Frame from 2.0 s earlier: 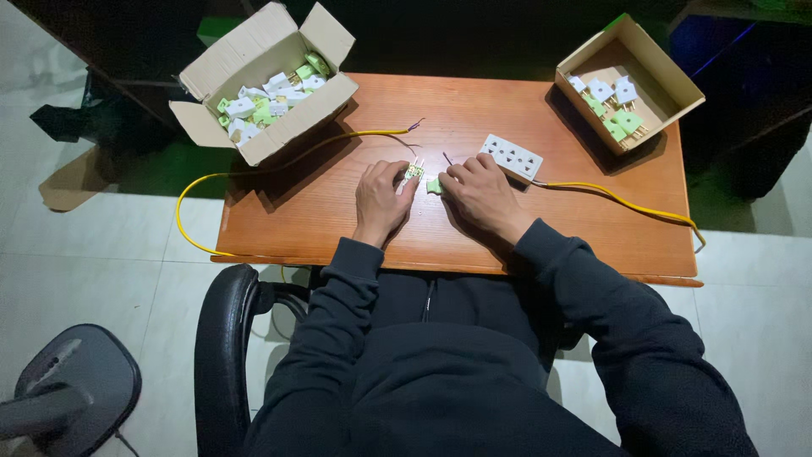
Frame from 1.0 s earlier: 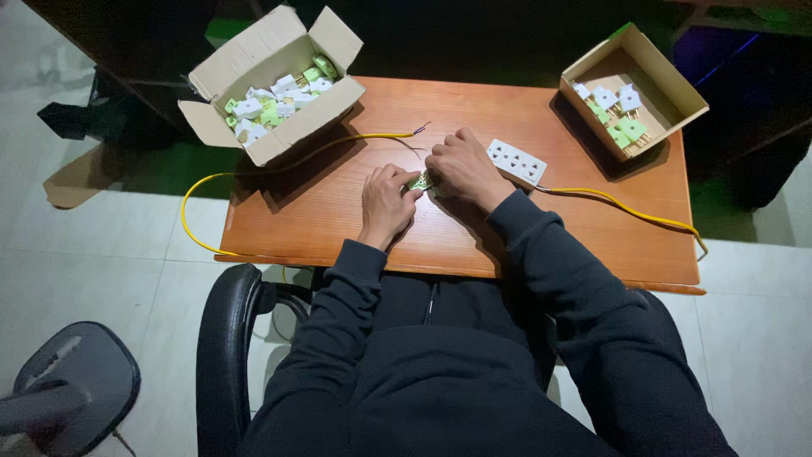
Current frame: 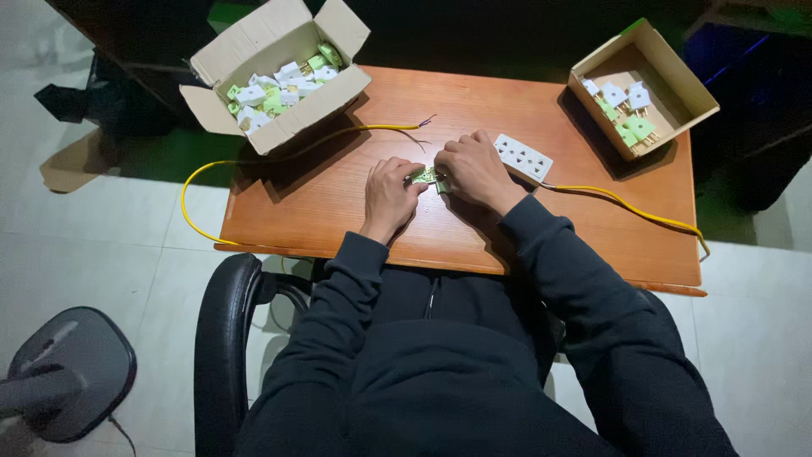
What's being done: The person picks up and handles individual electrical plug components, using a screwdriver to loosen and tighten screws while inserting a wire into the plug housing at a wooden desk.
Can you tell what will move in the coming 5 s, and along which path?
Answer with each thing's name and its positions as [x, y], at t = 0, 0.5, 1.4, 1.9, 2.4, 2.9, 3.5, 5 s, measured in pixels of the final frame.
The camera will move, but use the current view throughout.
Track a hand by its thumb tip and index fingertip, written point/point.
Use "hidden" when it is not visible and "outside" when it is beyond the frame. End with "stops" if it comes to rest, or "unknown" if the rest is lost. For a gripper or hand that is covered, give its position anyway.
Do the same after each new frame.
green plug housing base: [424, 176] [423, 175] [412, 168] stops
right hand: [441, 172]/[443, 170] [442, 173]/[446, 171] [450, 167]/[457, 169] [438, 182]/[442, 178] [481, 199]/[483, 182] [491, 179]/[479, 172] [483, 186]/[473, 180] [494, 157]/[482, 165]

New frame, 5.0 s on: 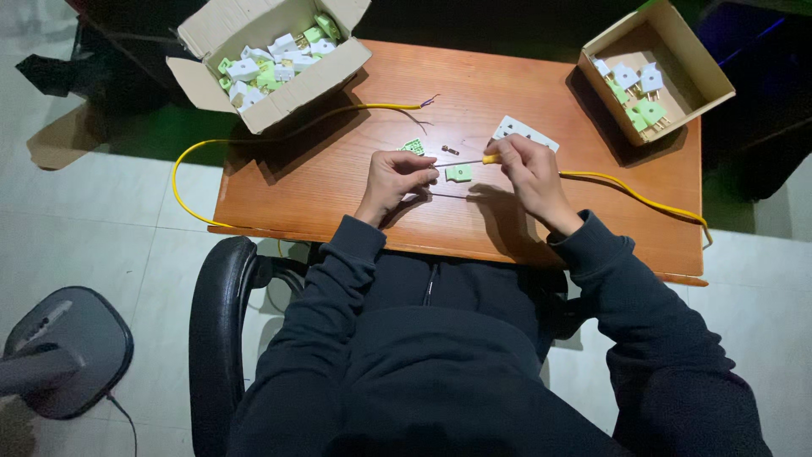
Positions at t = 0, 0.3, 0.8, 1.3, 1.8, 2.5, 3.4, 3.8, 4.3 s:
brass plug pin: [434, 166] [434, 166] [435, 167] [435, 167] [435, 167] [434, 168] [441, 169] [458, 181] [433, 176]
left hand: [442, 178]/[436, 158] [442, 176]/[436, 157] [441, 177]/[436, 159] [440, 177]/[436, 158] [442, 178]/[438, 159] [441, 176]/[437, 157] [445, 177]/[440, 150] [461, 183]/[457, 152] [429, 180]/[437, 175]
right hand: [498, 141]/[486, 149] [502, 140]/[485, 148] [493, 162]/[488, 130] [498, 147]/[486, 144] [501, 144]/[488, 143] [495, 151]/[485, 145] [500, 177]/[501, 172] [463, 182]/[460, 176] [488, 175]/[489, 168]

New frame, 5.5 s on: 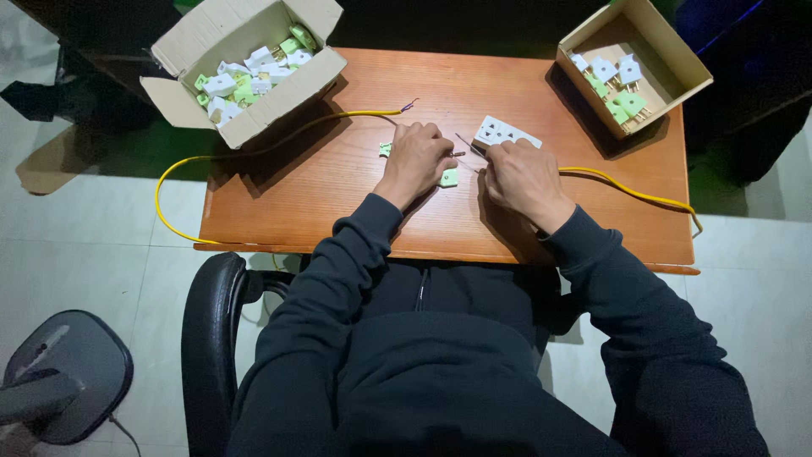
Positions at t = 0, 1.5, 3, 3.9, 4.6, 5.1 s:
yellow-handled screwdriver: [480, 152] [492, 161] [499, 154] stops
brass plug pin: [455, 155] [437, 171] [436, 160] stops
left hand: [452, 160]/[453, 149] [443, 173]/[443, 170] [448, 165]/[447, 148] stops
right hand: [490, 170]/[497, 166] [480, 157]/[484, 138] [510, 149]/[510, 105] [523, 131]/[502, 128] [508, 152]/[511, 110] [521, 130]/[502, 126]

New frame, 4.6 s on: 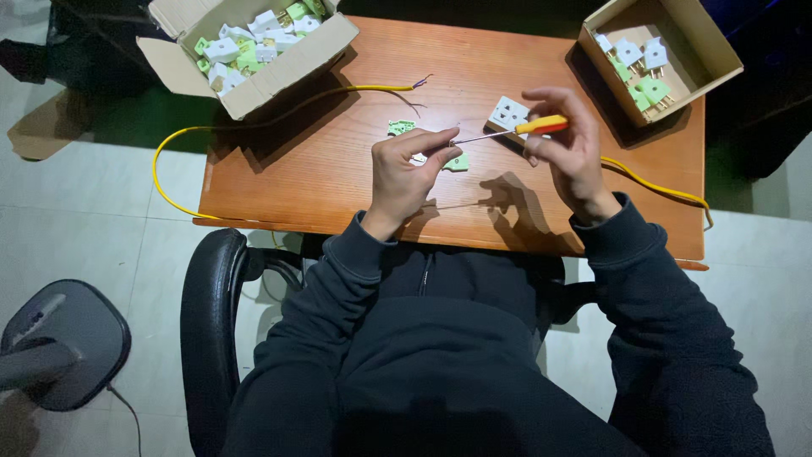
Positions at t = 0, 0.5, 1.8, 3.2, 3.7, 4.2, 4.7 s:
yellow-handled screwdriver: [514, 131] [512, 136] [483, 129] stops
brass plug pin: [452, 142] [450, 141] [452, 149] [484, 138] [486, 139] [463, 165] [465, 167]
yellow electrical cable: [199, 128] [199, 128] [199, 128] [200, 129] [209, 125] [216, 131] [217, 132]
left hand: [461, 148]/[462, 130] [457, 146]/[458, 128] [457, 159]/[452, 125] [420, 98]/[422, 102] [435, 124]/[435, 124] [449, 167]/[452, 156] [452, 171]/[459, 163]
right hand: [525, 137]/[530, 92] [539, 113]/[519, 109] [485, 145]/[485, 143] [485, 142]/[484, 135] [488, 139]/[486, 134] [465, 168]/[460, 165] [473, 164]/[474, 155]

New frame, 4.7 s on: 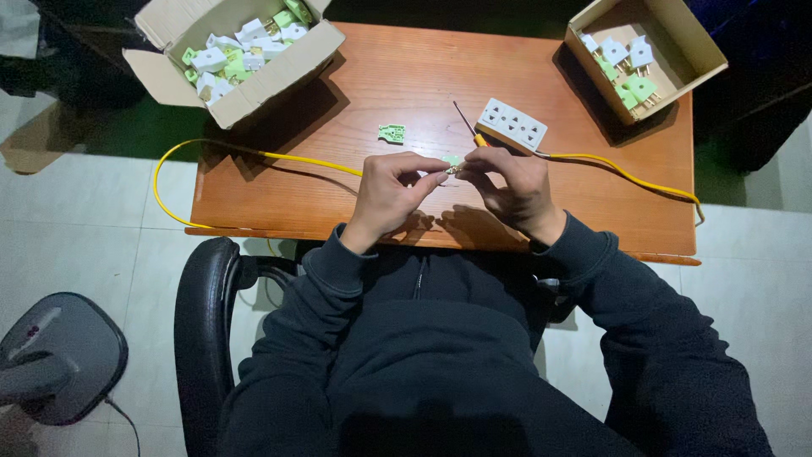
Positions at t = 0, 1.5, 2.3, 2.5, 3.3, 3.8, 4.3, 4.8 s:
yellow-handled screwdriver: [477, 137] [477, 137] [477, 137] [476, 136] [445, 109] [426, 116] stops
brass plug pin: [455, 169] [456, 170] [438, 160] [427, 151] [414, 123] stops
yellow electrical cable: [203, 141] [204, 140] [202, 133] [195, 133] [180, 138] stops
left hand: [443, 174]/[449, 165] [454, 173]/[457, 167] [440, 162]/[436, 163] [429, 152]/[425, 153] [413, 125]/[415, 125] [416, 129]/[415, 125] [415, 133]/[409, 127] [419, 128]/[411, 125]
right hand: [463, 166]/[464, 157] [459, 163]/[458, 169] [469, 146]/[464, 132] [487, 152]/[484, 132] [474, 100]/[461, 105] [445, 108]/[441, 112] [447, 109]/[443, 109] [445, 101]/[444, 104]

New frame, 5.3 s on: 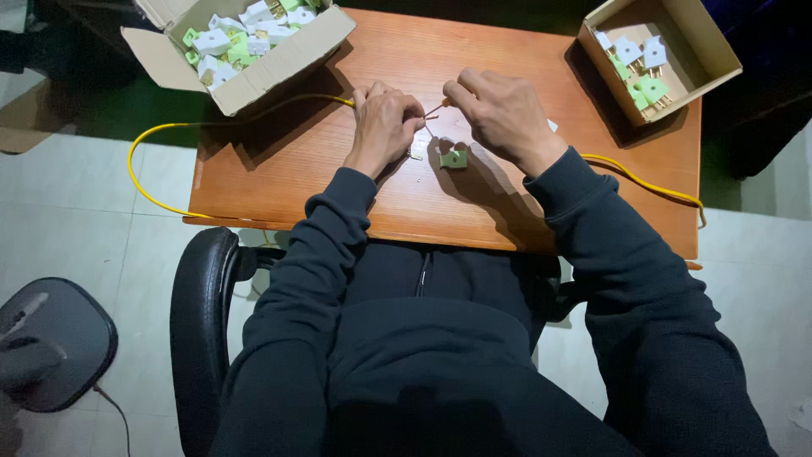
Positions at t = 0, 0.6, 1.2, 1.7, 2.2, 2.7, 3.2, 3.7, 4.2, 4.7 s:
yellow-handled screwdriver: [445, 103] [446, 104] [449, 99] [435, 106] [428, 97] stops
right hand: [453, 92]/[456, 94] [463, 93]/[455, 99] [469, 84]/[455, 93] [427, 102]/[466, 98] [420, 86]/[447, 87] [435, 93]/[435, 82] [434, 88]/[439, 80] [430, 90]/[441, 81] [430, 95]/[435, 81] [422, 91]/[431, 73]

